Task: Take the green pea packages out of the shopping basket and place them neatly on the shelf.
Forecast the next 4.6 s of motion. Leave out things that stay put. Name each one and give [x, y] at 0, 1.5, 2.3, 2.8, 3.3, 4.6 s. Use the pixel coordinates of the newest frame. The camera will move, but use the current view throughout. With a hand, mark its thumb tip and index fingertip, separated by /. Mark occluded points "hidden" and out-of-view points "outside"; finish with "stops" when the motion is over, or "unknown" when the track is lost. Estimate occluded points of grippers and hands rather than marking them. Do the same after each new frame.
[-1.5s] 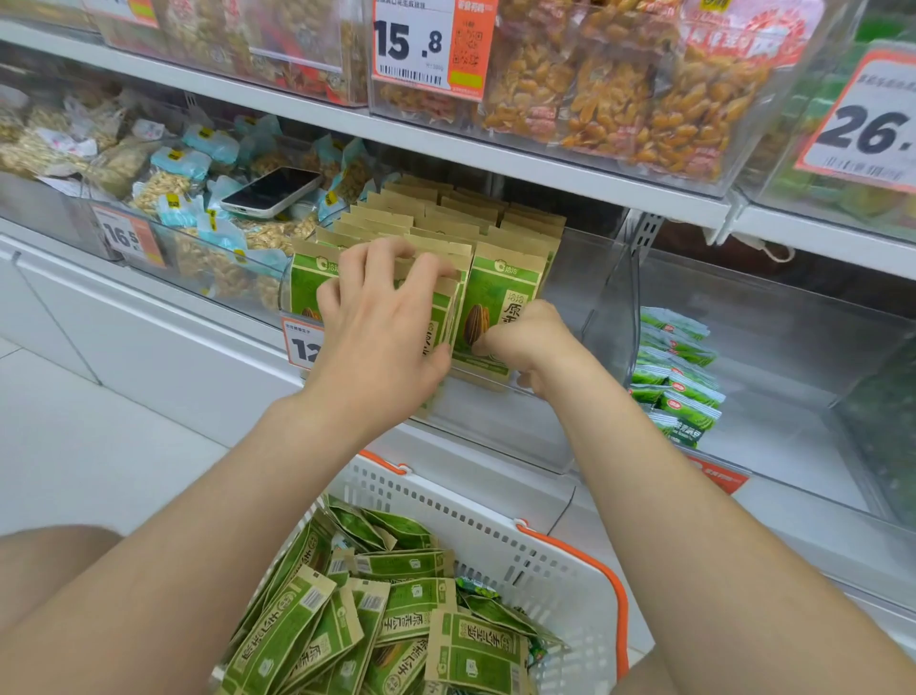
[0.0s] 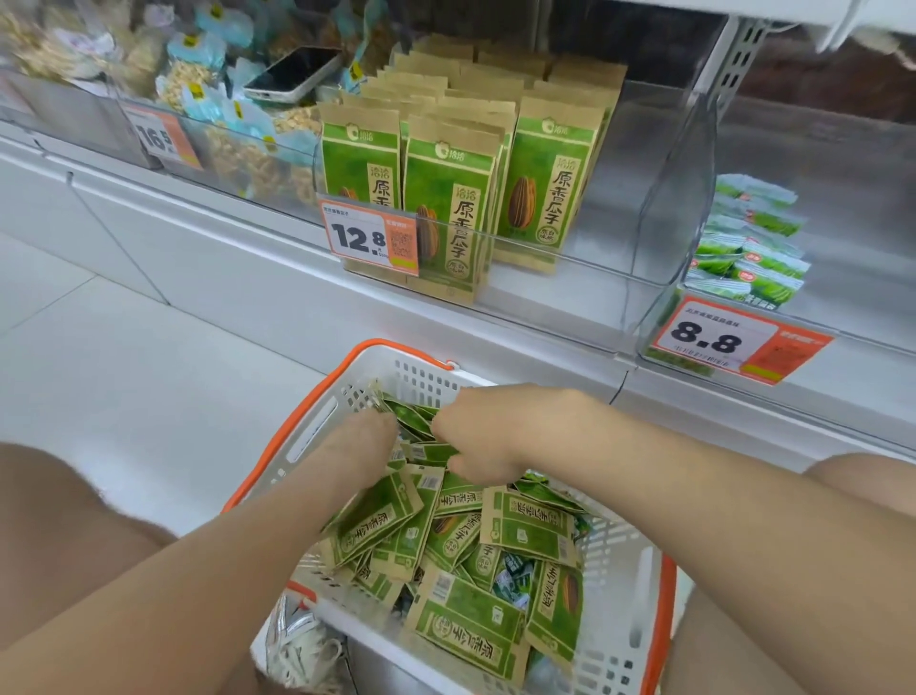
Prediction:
green and tan seed packet: hidden [555, 155] [539, 192] [537, 183] stops
green and tan seed packet: [530, 526] [530, 526] [530, 526] [530, 526] [541, 528] [542, 313]
left hand: [373, 446]/[380, 445] [476, 109]/[474, 107] [464, 235]/[462, 221] [491, 452]/[476, 455] [476, 542]/[507, 491] [532, 208]/[527, 294]
right hand: [461, 447]/[468, 449] [566, 184]/[563, 167] [543, 216]/[581, 206] [515, 372]/[540, 375] [575, 458]/[594, 460] [585, 256]/[574, 286]

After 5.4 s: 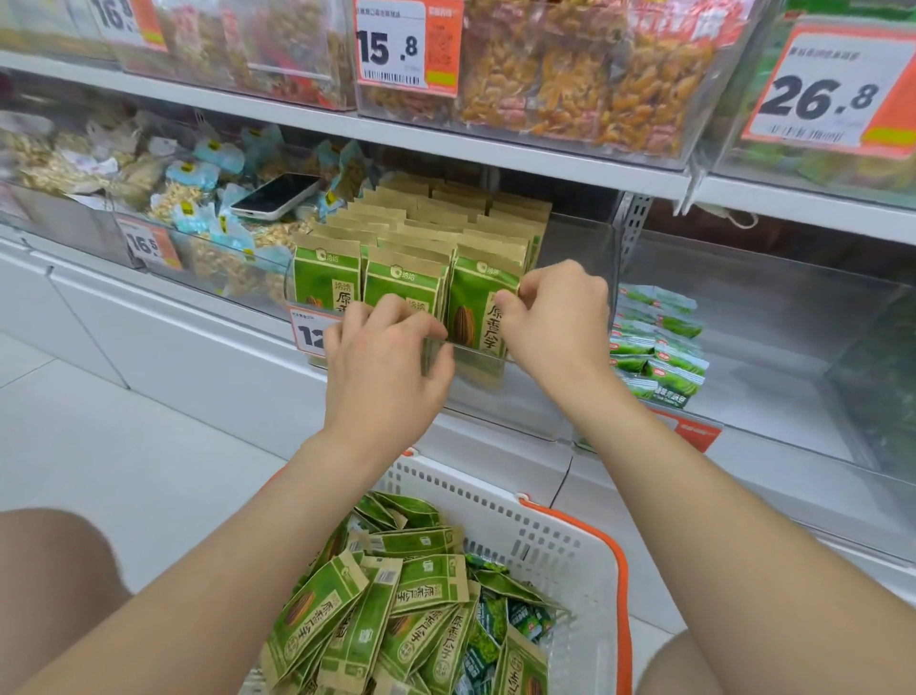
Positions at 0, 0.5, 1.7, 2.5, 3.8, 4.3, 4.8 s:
green and tan seed packet: [408, 542] [408, 542] hidden [452, 521] [514, 273] [470, 314] [472, 320]
left hand: [450, 342]/[445, 336] [453, 367]/[443, 374] [402, 544]/[415, 541] [459, 464]/[468, 481] [415, 364]/[422, 334] [415, 374]/[420, 328] [405, 424]/[394, 436]
right hand: [508, 288]/[525, 320] [520, 288]/[528, 301] [484, 514]/[488, 506] [528, 573]/[482, 476] [532, 285]/[533, 279] [481, 316]/[503, 327] [446, 404]/[443, 395]

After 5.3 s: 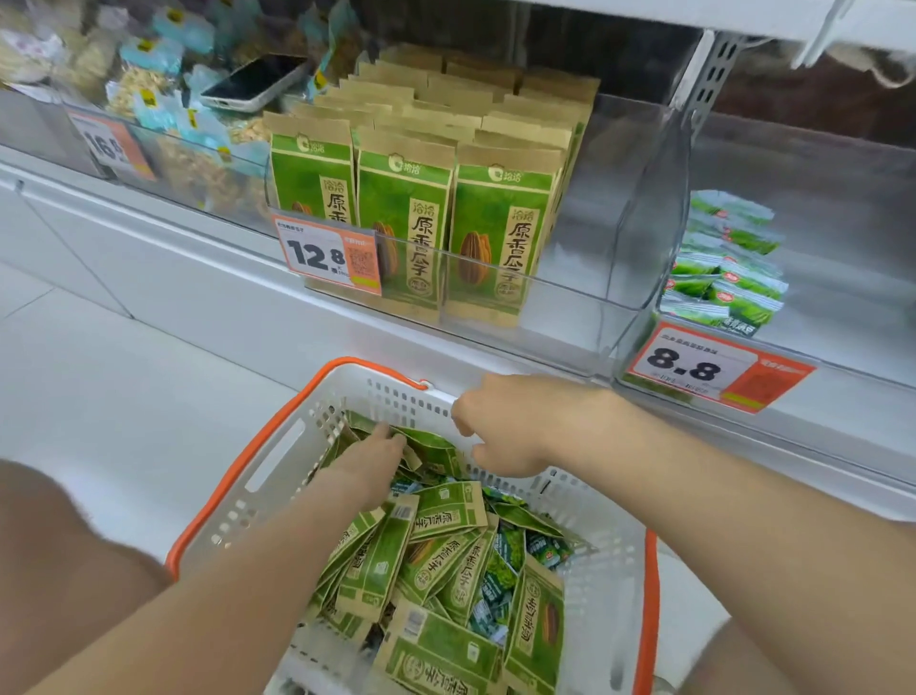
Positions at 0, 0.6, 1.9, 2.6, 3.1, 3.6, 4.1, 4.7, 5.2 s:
green and tan seed packet: hidden [437, 451] [519, 330] [519, 327] [585, 134] [487, 255] stops
green and tan seed packet: hidden hidden [425, 470] [425, 470] [425, 470] [425, 470] [425, 470] [457, 455] [479, 446]
left hand: [371, 480]/[399, 444] [430, 439]/[438, 426] [558, 366]/[555, 300] [484, 224]/[488, 331] [393, 207]/[412, 213] [421, 282]/[431, 237] [422, 391]/[406, 404] [427, 470]/[448, 442] [474, 408]/[470, 421]
right hand: [484, 439]/[470, 426] [523, 419]/[522, 428] [596, 185]/[580, 202] [563, 199]/[539, 247] [586, 105]/[588, 118] [509, 220]/[533, 230] [451, 359]/[455, 355] [486, 451]/[487, 450] [556, 423]/[549, 428]

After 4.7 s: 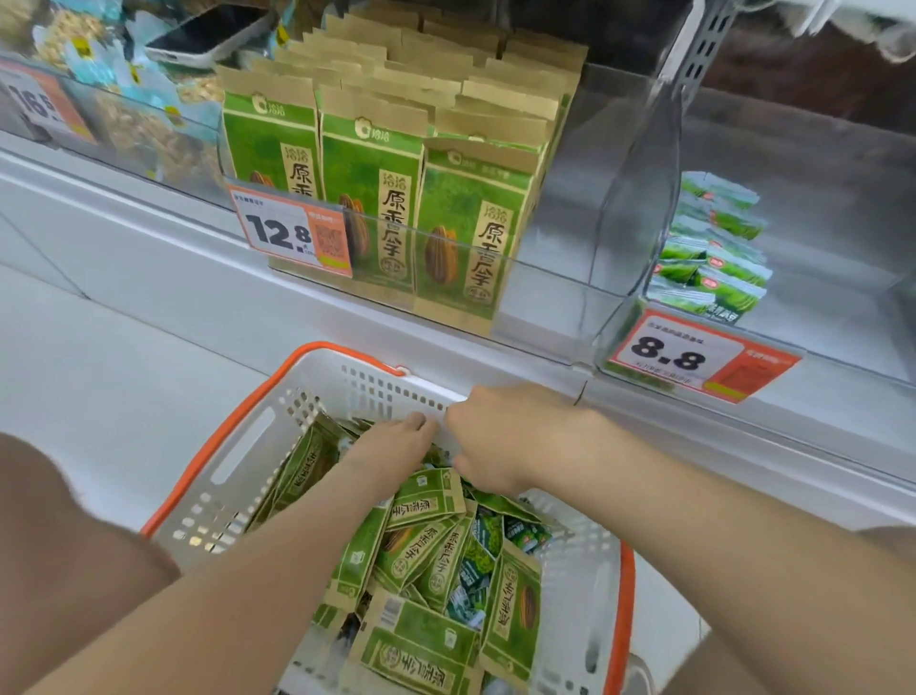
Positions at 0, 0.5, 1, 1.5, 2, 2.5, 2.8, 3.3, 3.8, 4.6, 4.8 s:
green and tan seed packet: [434, 446] [457, 435] [445, 432] [538, 169] [503, 202] [472, 237] [471, 226] [463, 222] [488, 205] stops
green and tan seed packet: hidden hidden hidden hidden hidden hidden hidden hidden hidden [373, 520] [447, 490]
left hand: [404, 457]/[427, 428] [453, 395]/[449, 408] [420, 322]/[445, 337] [378, 206]/[421, 211] [408, 260]/[421, 228] [405, 246]/[407, 230] [408, 238]/[407, 235] [428, 250]/[419, 216] [423, 410]/[409, 418] [390, 468]/[395, 472] [456, 441]/[459, 439]
right hand: [465, 441]/[465, 440] [537, 413]/[530, 418] [459, 392]/[499, 418] [574, 175]/[583, 161] [530, 181]/[552, 187] [492, 220]/[531, 232] [488, 212]/[514, 221] [504, 223]/[522, 242] [468, 408]/[465, 405] [481, 462]/[490, 474] [486, 458]/[506, 452]

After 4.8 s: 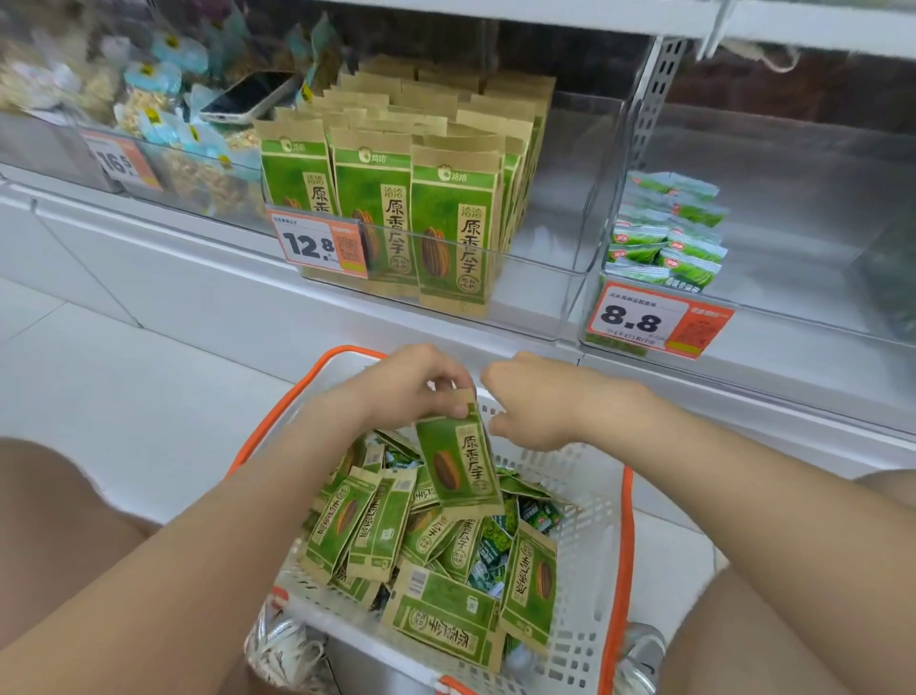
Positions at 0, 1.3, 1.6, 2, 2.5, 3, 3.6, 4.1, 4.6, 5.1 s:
green and tan seed packet: [459, 459] [557, 206] [560, 183] [559, 154] [556, 113] [574, 139] stops
green and tan seed packet: [530, 586] [530, 586] [530, 586] [530, 586] [530, 586] [530, 586] [515, 619] [446, 473] [510, 305] [544, 189]
left hand: [463, 412]/[466, 410] [494, 225]/[462, 137] [513, 227]/[461, 116] [514, 231]/[461, 126] [493, 202]/[456, 128] [447, 485]/[435, 470] [448, 505]/[449, 508] [428, 456]/[427, 419] [490, 276]/[483, 276] [493, 228]/[472, 136]
right hand: [488, 420]/[504, 412] [569, 164]/[573, 143] [596, 138]/[588, 112] unknown

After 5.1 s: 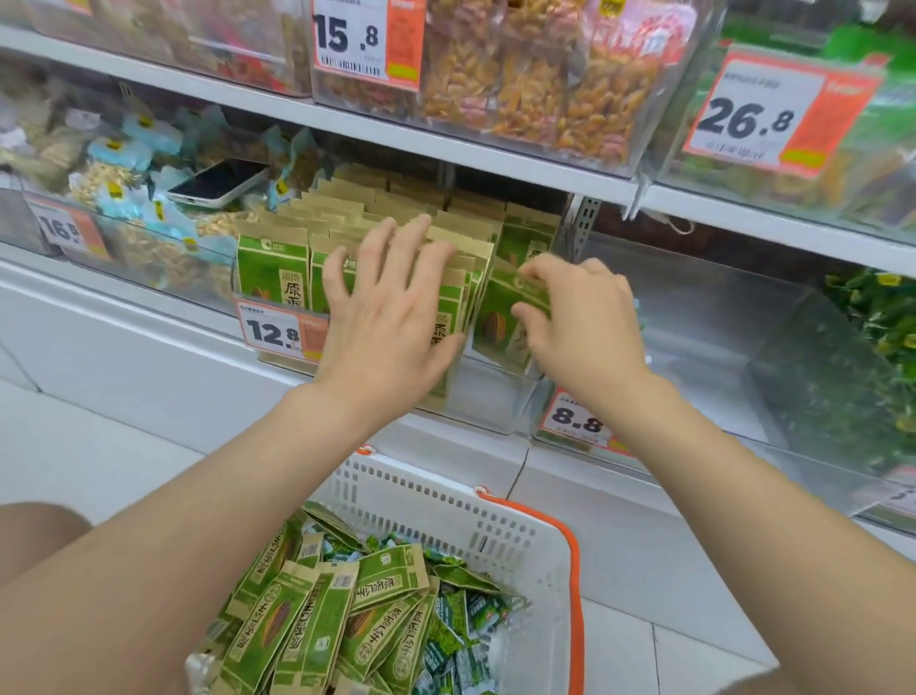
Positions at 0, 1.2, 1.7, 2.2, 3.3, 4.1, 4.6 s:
green and tan seed packet: [507, 315] [508, 270] [522, 265] [522, 265] [522, 265] [522, 265] hidden
green and tan seed packet: [465, 577] [465, 577] [465, 577] [451, 574] [430, 412] [488, 371] [566, 265]
left hand: [458, 336]/[443, 259] [458, 337]/[440, 248] [440, 456]/[421, 446] [382, 583]/[379, 587] [433, 369]/[406, 366] [456, 322]/[481, 343] [461, 313]/[443, 268]
right hand: [520, 302]/[522, 277] [541, 262]/[559, 227] [470, 416]/[471, 408] [500, 599]/[486, 581] [486, 433]/[466, 389] [535, 331]/[515, 396] [588, 282]/[636, 236]

